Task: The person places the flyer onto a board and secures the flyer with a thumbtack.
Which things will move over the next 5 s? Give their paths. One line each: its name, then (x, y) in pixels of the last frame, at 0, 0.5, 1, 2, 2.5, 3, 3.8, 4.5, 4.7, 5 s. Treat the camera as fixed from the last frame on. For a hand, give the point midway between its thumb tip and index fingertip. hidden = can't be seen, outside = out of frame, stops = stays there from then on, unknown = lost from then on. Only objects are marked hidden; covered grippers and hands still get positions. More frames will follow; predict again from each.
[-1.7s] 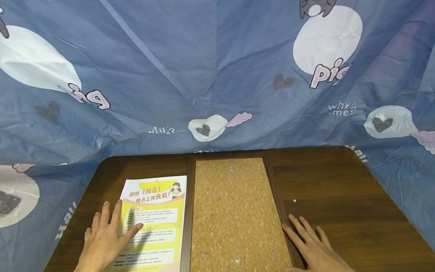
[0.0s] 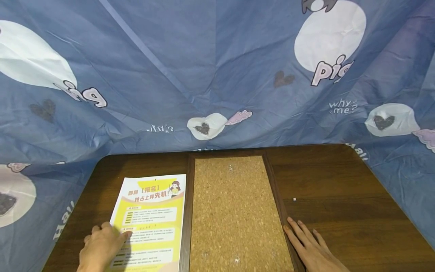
yellow and white printed flyer: (148, 222) (148, 223) (139, 225) (124, 217) (126, 212) (132, 206) (144, 204) (159, 201) (162, 200) (167, 200)
left hand: (124, 227) (117, 227) (109, 222) (89, 216) (90, 214) (101, 212) (115, 208) (131, 207) (135, 208) (139, 207)

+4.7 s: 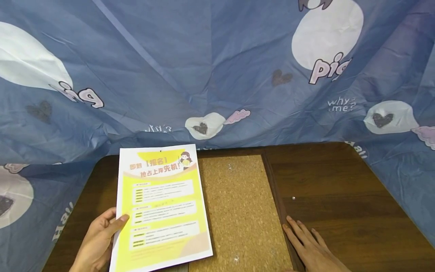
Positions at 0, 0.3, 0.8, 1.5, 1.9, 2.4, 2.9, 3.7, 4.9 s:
yellow and white printed flyer: (161, 200) (166, 200) (173, 200) (180, 200) (183, 200) (187, 199) (192, 198) (202, 197) (208, 197)
left hand: (134, 208) (138, 208) (145, 208) (152, 207) (155, 206) (159, 203) (164, 202) (173, 200) (180, 200)

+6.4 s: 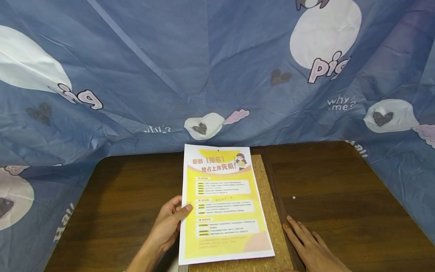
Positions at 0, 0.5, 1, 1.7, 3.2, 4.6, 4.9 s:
yellow and white printed flyer: (222, 199) (228, 201) (231, 203) (233, 206) stops
left hand: (193, 200) (199, 200) (203, 202) (207, 203) (205, 205) (178, 205) (170, 207)

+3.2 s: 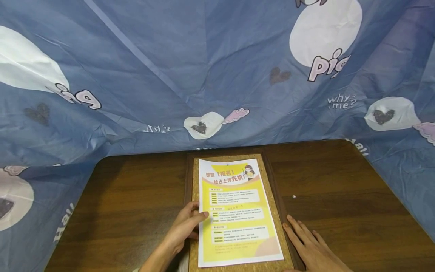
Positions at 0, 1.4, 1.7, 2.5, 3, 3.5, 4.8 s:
left hand: (205, 204) (177, 205) (170, 206) (168, 218) (177, 229) (185, 240) (186, 241)
right hand: (277, 238) (277, 240) (277, 241) (277, 239) (277, 238) (277, 238) (281, 213)

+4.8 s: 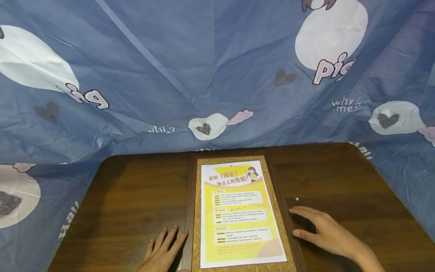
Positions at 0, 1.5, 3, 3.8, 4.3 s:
right hand: (284, 215) (286, 194) stops

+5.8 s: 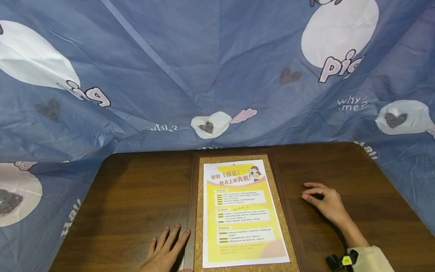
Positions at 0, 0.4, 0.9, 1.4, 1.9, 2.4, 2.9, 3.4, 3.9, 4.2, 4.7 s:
small silver thumbtack: (303, 194) (304, 192) (303, 189) (297, 185) (291, 180) (285, 178) (282, 174) (280, 170) (275, 165) (270, 162) (261, 159)
right hand: (295, 191) (295, 189) (296, 186) (291, 182) (285, 178) (279, 176) (277, 172) (276, 168) (271, 164) (267, 161) (257, 158)

